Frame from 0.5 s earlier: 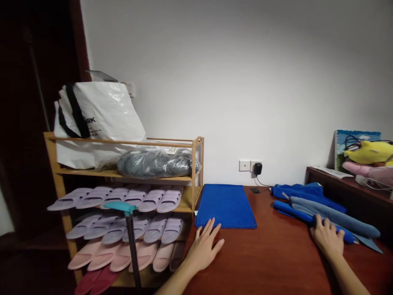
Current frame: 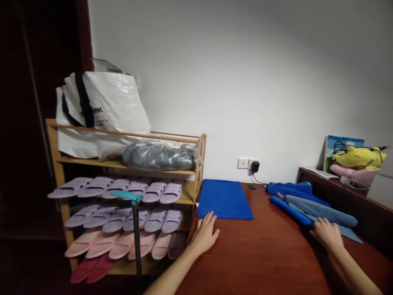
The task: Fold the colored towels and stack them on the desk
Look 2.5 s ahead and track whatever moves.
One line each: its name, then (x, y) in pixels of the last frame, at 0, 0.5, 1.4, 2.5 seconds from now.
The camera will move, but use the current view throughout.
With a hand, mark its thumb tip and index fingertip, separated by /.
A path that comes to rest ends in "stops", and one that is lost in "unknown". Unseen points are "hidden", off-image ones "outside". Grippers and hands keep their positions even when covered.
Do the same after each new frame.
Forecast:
blue towel with white tag: (298, 216) (292, 226) (269, 262) (240, 268)
left hand: (216, 231)/(217, 217) (216, 231)/(221, 223) outside/(270, 275) (216, 287)/(220, 252)

